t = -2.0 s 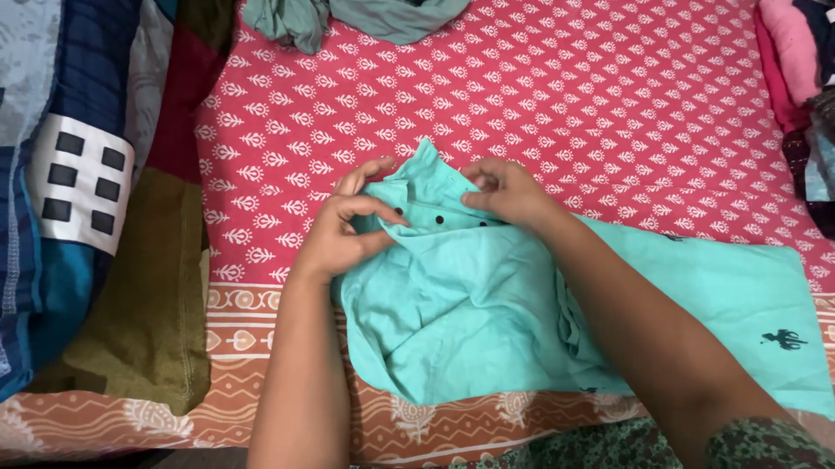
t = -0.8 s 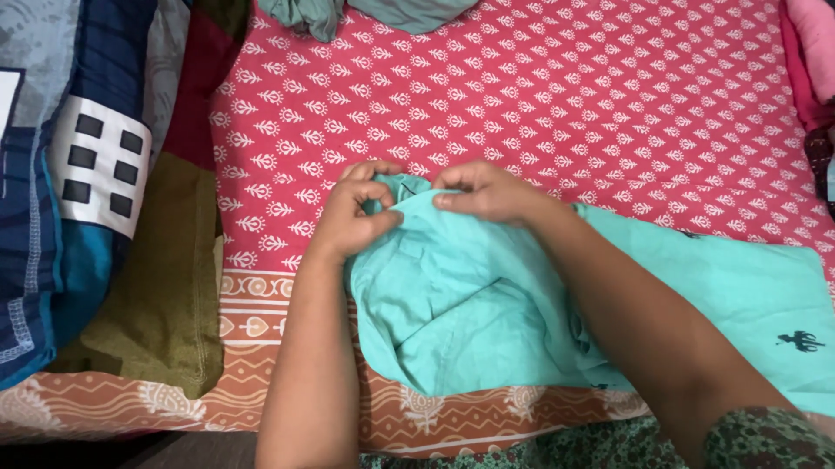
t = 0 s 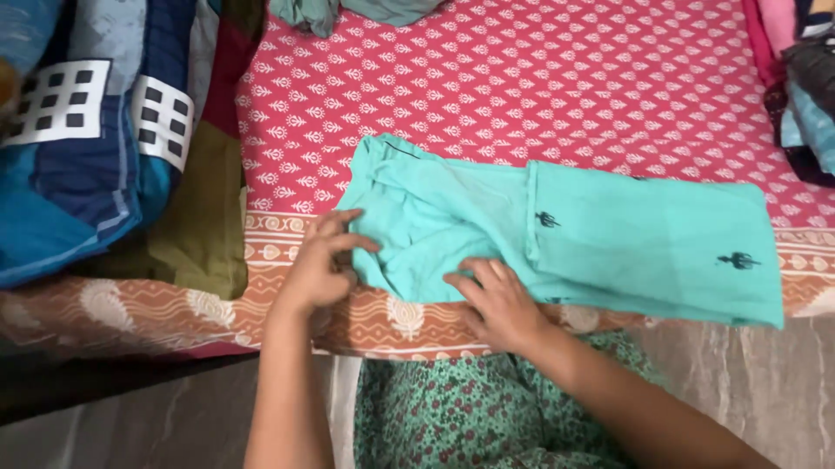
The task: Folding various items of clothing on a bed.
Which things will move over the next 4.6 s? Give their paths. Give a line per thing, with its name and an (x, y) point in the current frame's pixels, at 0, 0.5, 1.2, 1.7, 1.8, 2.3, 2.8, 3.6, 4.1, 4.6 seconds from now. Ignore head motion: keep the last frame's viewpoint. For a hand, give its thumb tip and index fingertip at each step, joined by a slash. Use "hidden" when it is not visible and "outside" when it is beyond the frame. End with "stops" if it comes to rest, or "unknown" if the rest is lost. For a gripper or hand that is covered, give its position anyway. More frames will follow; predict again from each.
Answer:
left hand: (350, 272)/(372, 250) (366, 243)/(365, 221) (355, 263)/(370, 251) (382, 227)/(373, 224) (405, 242)/(390, 236) (388, 242)/(369, 242) (420, 227)/(419, 223) (426, 190)/(379, 176) (407, 216)/(372, 185) (420, 206)/(379, 172)
right hand: (463, 316)/(450, 280) (457, 245)/(461, 239) (442, 264)/(433, 251) (457, 234)/(435, 219) (447, 241)/(435, 226) (461, 224)/(451, 213) (466, 216)/(469, 201) (494, 220)/(472, 206) (435, 256)/(433, 215) (432, 263)/(436, 218)

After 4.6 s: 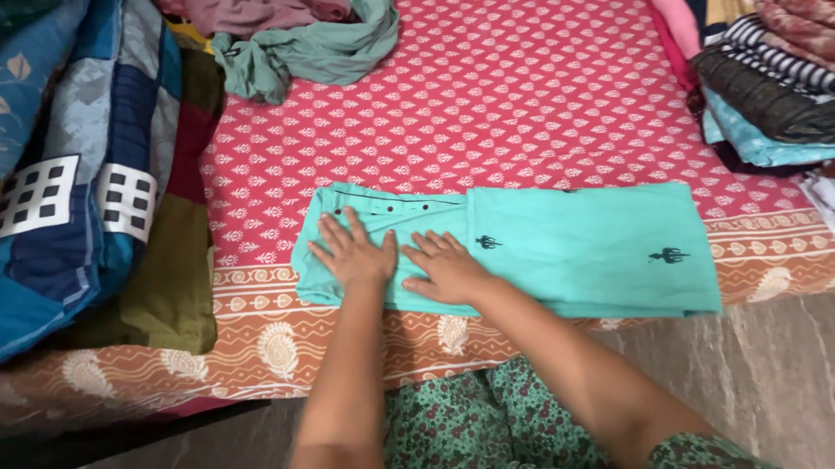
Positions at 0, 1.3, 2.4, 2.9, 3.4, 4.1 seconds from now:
turquoise shirt with black motifs: (506, 250) (475, 248) (502, 249) (472, 247) stops
left hand: (391, 233)/(349, 207) (450, 256)/(446, 218) (500, 227)/(490, 192) (385, 232)/(374, 184) (351, 249)/(346, 205) (347, 246)/(334, 221)
right hand: (407, 285)/(407, 242) (644, 244)/(686, 229) (591, 255)/(594, 248) (535, 249)/(552, 215) (549, 264)/(576, 233) (543, 281)/(559, 249)

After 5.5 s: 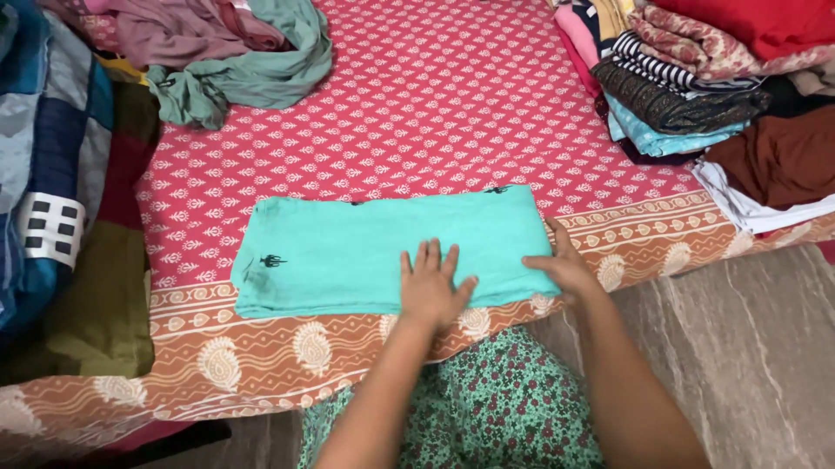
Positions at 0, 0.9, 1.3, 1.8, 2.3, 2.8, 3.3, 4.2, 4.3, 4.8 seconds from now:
turquoise shirt with black motifs: (391, 250) (356, 245) (361, 251) (367, 251) (430, 239) (386, 230) (386, 249) (377, 250) (376, 254) (370, 262)
left hand: (473, 274)/(452, 240) (384, 245)/(369, 230) (383, 253)/(366, 224) (406, 243)/(403, 200) (475, 216)/(440, 204) (333, 216)/(357, 217) (349, 253)/(323, 227) (330, 259)/(317, 233) (329, 252)/(316, 231) (342, 245)/(311, 258)
right hand: (524, 261)/(548, 217) (404, 230)/(405, 197) (394, 228)/(411, 192) (453, 246)/(455, 243) (494, 224)/(494, 213) (367, 253)/(376, 211) (343, 251)/(342, 208) (380, 326)/(364, 290) (398, 306)/(394, 284) (396, 270)/(403, 261)

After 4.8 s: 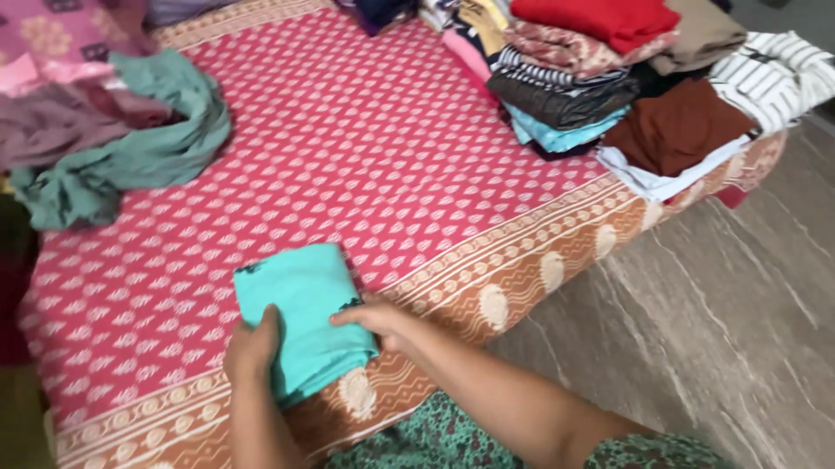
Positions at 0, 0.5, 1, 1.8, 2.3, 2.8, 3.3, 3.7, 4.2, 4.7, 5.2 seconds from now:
turquoise shirt with black motifs: (304, 319) (470, 232) (534, 187) (551, 190) (519, 192) stops
pink and white floral polka-dot cloth: (59, 72) (59, 72) (59, 72) (59, 72) (59, 72) (59, 72) (125, 80) (178, 112) (174, 119) (279, 231) (308, 275)
sage green garment: (150, 154) (150, 154) (150, 154) (150, 154) (150, 154) (150, 154) (226, 179) (186, 278) stops
mauve garment: (65, 121) (65, 121) (65, 121) (65, 121) (65, 121) (65, 121) (110, 156) (178, 210) (231, 235) (153, 215) (153, 215)
left hand: (274, 308)/(246, 328) (434, 249)/(421, 246) (500, 206)/(490, 199) (404, 256)/(390, 234) (252, 220)/(219, 193) (166, 176)/(141, 106) (221, 222)/(209, 196) (268, 239)/(243, 226) (175, 202)/(167, 185) (313, 312)/(306, 290) (406, 375)/(408, 356)
right hand: (333, 321)/(342, 307) (494, 232)/(492, 222) (541, 187)/(548, 161) (481, 213)/(492, 180) (319, 249)/(321, 215) (323, 249)/(323, 216) (322, 243)/(321, 210) (333, 250)/(332, 218) (336, 248)/(332, 220) (345, 262)/(350, 239) (365, 257)/(354, 271)

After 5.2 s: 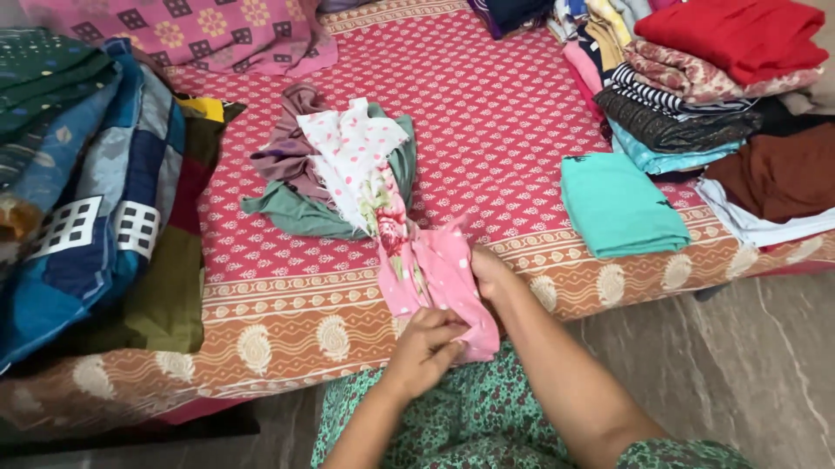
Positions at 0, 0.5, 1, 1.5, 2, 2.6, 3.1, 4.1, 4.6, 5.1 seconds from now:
pink and white floral polka-dot cloth: (398, 234) (398, 256) (399, 280) (419, 258) (345, 347) (374, 344) (423, 279) (438, 290) (543, 253) (371, 23)
left hand: (460, 348)/(466, 331) (365, 282)/(369, 270) (400, 296)/(385, 263) (399, 288)/(396, 264) (373, 273)/(384, 264) (340, 278)/(363, 264) (301, 287)/(331, 266) (514, 353)/(499, 283) (411, 337)/(415, 333) (166, 57)/(176, 24)
right hand: (449, 239)/(436, 250) (473, 254)/(452, 254) (445, 307)/(425, 306) (455, 214)/(446, 216) (382, 381)/(353, 384) (447, 240)/(429, 236) (560, 180)/(538, 179) (465, 256)/(456, 251) (722, 127)/(698, 105) outside

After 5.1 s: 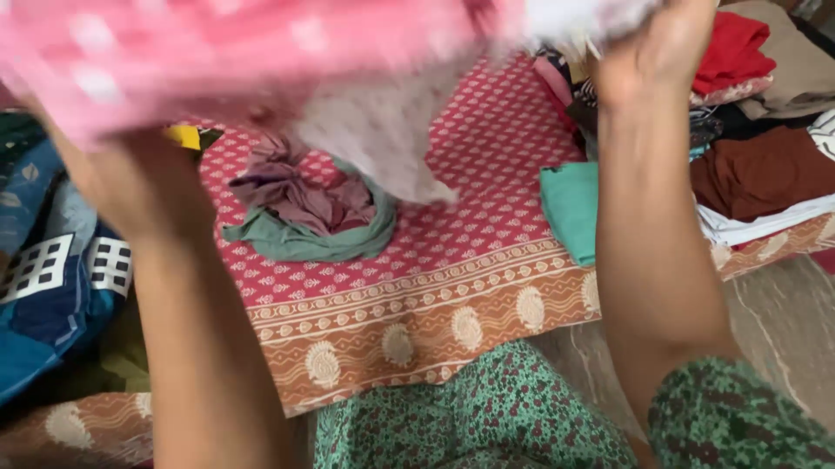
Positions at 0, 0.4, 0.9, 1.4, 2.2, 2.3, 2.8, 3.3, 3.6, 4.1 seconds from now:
pink and white floral polka-dot cloth: (339, 59) (367, 185) (385, 235) (426, 252) (436, 256) (434, 257) (434, 233) (436, 271) (418, 259) (380, 63)
left hand: (129, 97)/(140, 62) (291, 344)/(282, 302) (379, 339)/(379, 330) (394, 275)/(398, 259) (326, 208)/(307, 215) (307, 199)/(303, 204) (142, 250)/(158, 241) (167, 280)/(188, 271) (144, 227)/(164, 219) (52, 192)/(63, 180)
right hand: outside (535, 229)/(533, 221) (501, 276)/(508, 260) (521, 258)/(525, 257) (549, 274)/(547, 267) (560, 263)/(554, 258) (703, 197)/(691, 164) (727, 187)/(718, 183) (666, 138)/(660, 129) (698, 59)/(710, 25)

